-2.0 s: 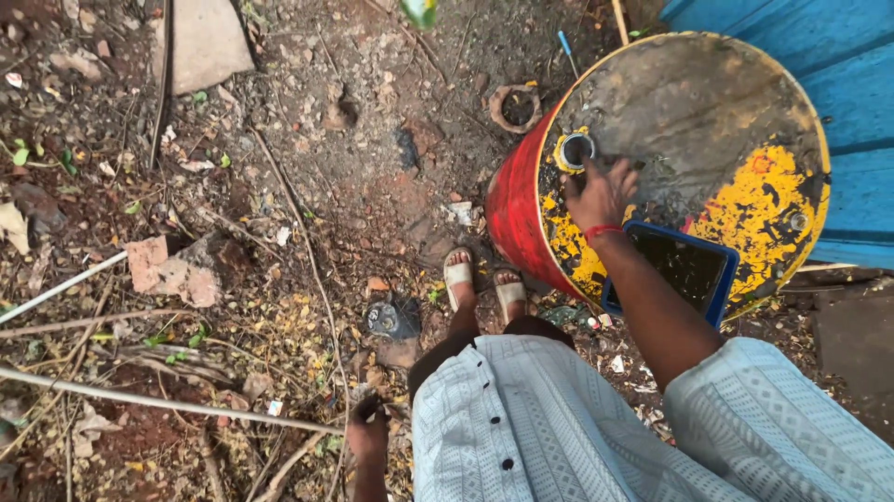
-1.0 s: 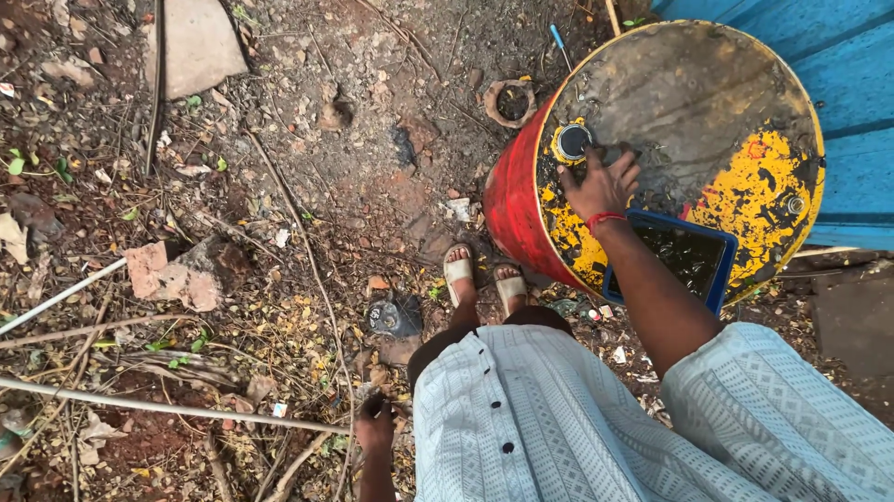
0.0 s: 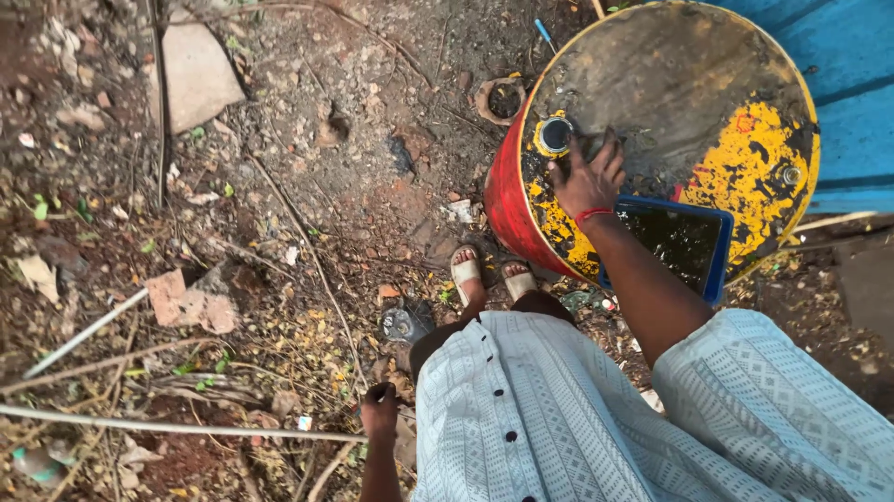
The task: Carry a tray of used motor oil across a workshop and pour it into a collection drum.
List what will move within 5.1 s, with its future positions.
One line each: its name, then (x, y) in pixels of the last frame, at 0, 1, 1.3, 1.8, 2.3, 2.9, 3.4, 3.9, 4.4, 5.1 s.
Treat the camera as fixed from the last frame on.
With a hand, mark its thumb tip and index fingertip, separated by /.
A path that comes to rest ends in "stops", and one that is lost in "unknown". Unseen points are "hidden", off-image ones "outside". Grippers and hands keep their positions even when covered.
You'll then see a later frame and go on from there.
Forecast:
left hand: (391, 386)/(388, 384) (387, 352)/(385, 349) (387, 354)/(385, 351) (377, 330)/(372, 333) (396, 360)/(392, 362) (435, 330)/(432, 326) (475, 270)/(471, 265) (425, 288)/(422, 291) (446, 245)/(509, 225) (317, 283)/(364, 259)
right hand: (549, 166)/(570, 137) (535, 258)/(552, 218) (539, 265)/(556, 227) (574, 285)/(595, 251) (663, 334)/(682, 315) (770, 384)/(769, 372) (863, 412)/(782, 362) outside/(838, 319) outside/(881, 337) (888, 433)/(881, 384)

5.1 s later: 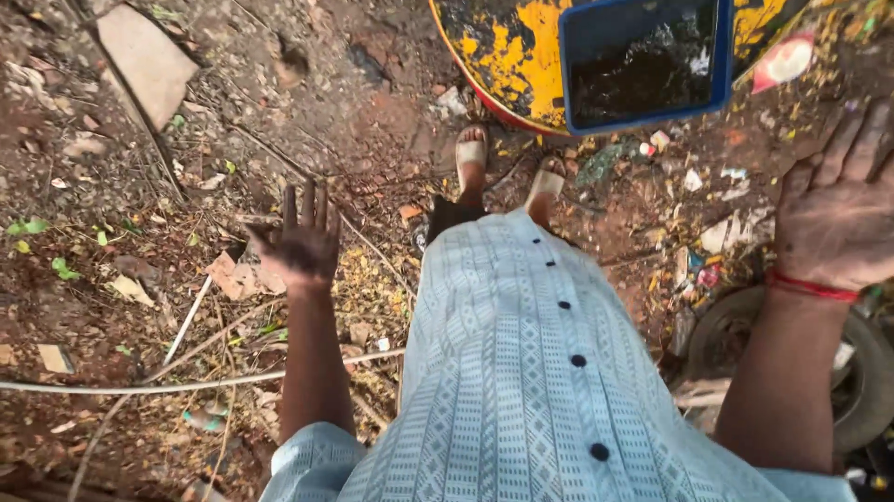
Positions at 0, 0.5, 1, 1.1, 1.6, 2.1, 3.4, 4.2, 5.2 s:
left hand: (243, 225)/(294, 186) (340, 272)/(346, 267) unknown
right hand: outside (756, 329)/(715, 299) (825, 222)/(780, 190) (825, 162)/(775, 134) (788, 159)/(757, 144) (721, 152)/(720, 143) (612, 123)/(628, 90) (616, 128)/(630, 96) (616, 132)/(630, 104)

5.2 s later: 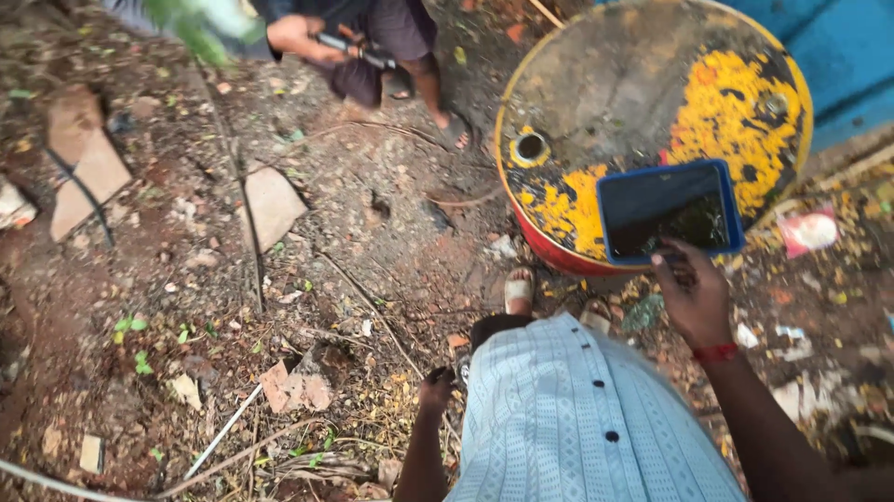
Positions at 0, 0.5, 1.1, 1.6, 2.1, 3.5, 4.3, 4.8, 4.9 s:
right hand: (656, 261)/(665, 240) (668, 268)/(677, 248) (670, 272)/(680, 253) (672, 279)/(685, 259) (690, 292)/(700, 277) (697, 289)/(709, 276) stops

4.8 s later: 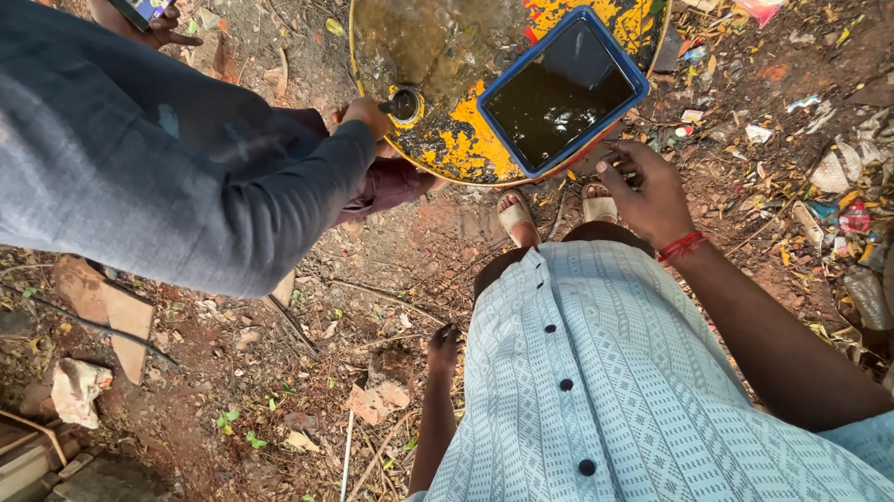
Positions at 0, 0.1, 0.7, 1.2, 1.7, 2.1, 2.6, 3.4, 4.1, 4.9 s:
right hand: (600, 171)/(609, 148) (601, 171)/(608, 148) (599, 169)/(606, 148) (597, 174)/(605, 152) (583, 175)/(590, 154) (566, 175)/(572, 151) (569, 173)/(576, 148) (576, 175)/(585, 148) (581, 177)/(590, 151) (587, 176)/(596, 151)

